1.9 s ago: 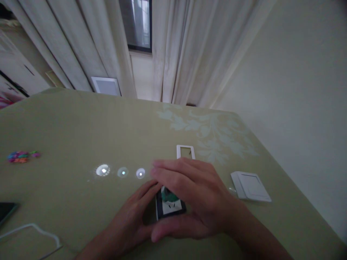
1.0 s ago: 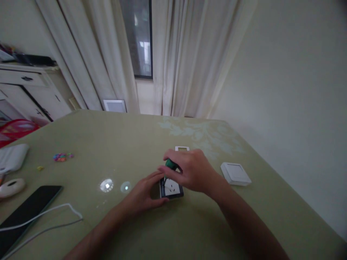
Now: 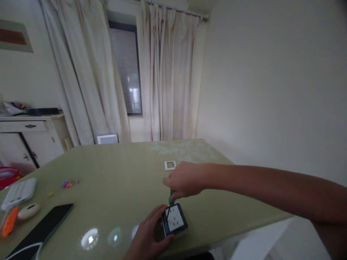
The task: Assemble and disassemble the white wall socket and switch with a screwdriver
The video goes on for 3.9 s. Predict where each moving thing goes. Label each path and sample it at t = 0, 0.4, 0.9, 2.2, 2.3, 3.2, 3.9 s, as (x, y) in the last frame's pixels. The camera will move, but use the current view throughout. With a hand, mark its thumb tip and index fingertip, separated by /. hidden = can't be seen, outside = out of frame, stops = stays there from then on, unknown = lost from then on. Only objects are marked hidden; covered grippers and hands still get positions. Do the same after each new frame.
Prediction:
right hand: (171, 200)/(171, 187) (167, 196)/(168, 187) (170, 196)/(166, 188) (168, 196)/(164, 192) (168, 197)/(167, 191) (167, 197)/(166, 190) (169, 195)/(161, 191)

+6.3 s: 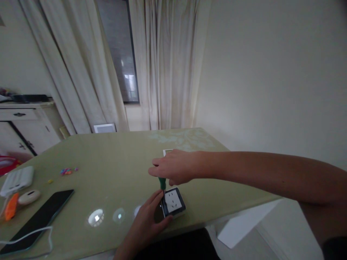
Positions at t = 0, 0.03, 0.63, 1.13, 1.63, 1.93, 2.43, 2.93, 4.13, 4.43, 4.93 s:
green-handled screwdriver: (163, 183) (163, 183) (169, 180) (178, 155) (188, 160) (179, 173) (180, 164) (179, 165) (180, 165) (185, 175) (180, 184)
white socket panel with dark border: (172, 201) (173, 202) (173, 202) (172, 203) (170, 196) (168, 180) (171, 168) (170, 170) (171, 170) (175, 187) (171, 199)
white socket back box: (177, 215) (177, 215) (177, 215) (179, 211) (183, 201) stops
left hand: (167, 215)/(166, 191) (166, 215)/(166, 191) (166, 215)/(166, 191) (165, 218)/(166, 193) (165, 207)/(164, 186) (165, 190)/(161, 172) (169, 170)/(167, 164) (167, 172)/(164, 166) (157, 164)/(155, 164) (155, 179)/(154, 176) (158, 196)/(162, 193)
right hand: (167, 183)/(159, 176) (167, 182)/(159, 176) (170, 181)/(169, 174) (178, 154)/(179, 156) (180, 159)/(178, 158) (173, 165)/(172, 172) (173, 166)/(174, 169) (172, 168)/(173, 170) (172, 168)/(175, 170) (178, 183)/(181, 184) (174, 193)/(177, 188)

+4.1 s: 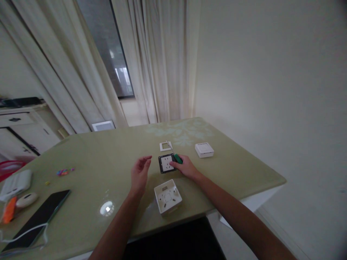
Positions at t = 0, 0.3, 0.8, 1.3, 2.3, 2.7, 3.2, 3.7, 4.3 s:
green-handled screwdriver: (177, 157) (180, 168) (176, 177) (175, 180) (178, 186) (177, 187) (172, 179) (167, 161) (170, 164)
white socket panel with dark border: (167, 163) (171, 180) (167, 193) (167, 197) (169, 197) (168, 198) (163, 190) (162, 169) (163, 172)
white socket back box: (168, 196) (168, 196) (168, 196) (168, 196) (166, 213) (163, 214) (156, 199) (154, 161) (153, 150)
left hand: (151, 159)/(150, 158) (149, 175)/(149, 171) (153, 190)/(159, 187) (153, 191)/(159, 190) (155, 195)/(159, 192) (153, 193)/(158, 192) (152, 184)/(156, 184) (152, 165)/(155, 166) (150, 165)/(152, 165)
right hand: (168, 162)/(172, 162) (173, 177)/(177, 177) (170, 187)/(174, 181) (170, 192)/(171, 183) (176, 217)/(172, 180) (175, 218)/(170, 183) (168, 208)/(165, 179) (166, 180)/(163, 162) (167, 183)/(164, 164)

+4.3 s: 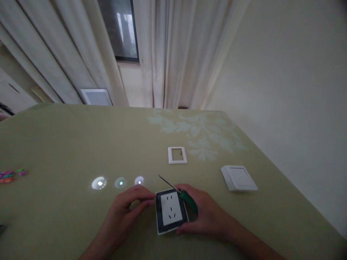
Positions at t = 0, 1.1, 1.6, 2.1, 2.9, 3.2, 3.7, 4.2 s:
green-handled screwdriver: (183, 195) (184, 200) (184, 199) (184, 200) (184, 199) (184, 199) (183, 197) (192, 155)
white socket back box: (170, 230) (170, 222) (170, 222) (170, 222) (171, 222) (170, 221) (169, 225) (181, 209)
left hand: (152, 197)/(155, 197) (154, 210)/(164, 210) (154, 212)/(164, 209) (155, 214)/(165, 212) (156, 216)/(165, 216) (156, 216)/(164, 216) (155, 216)/(163, 216) (160, 229)/(165, 191)
right hand: (177, 239)/(172, 188) (179, 243)/(172, 190) (178, 242)/(172, 190) (179, 244)/(172, 191) (178, 242)/(172, 192) (178, 242)/(172, 192) (179, 241)/(175, 190) (194, 164)/(191, 149)

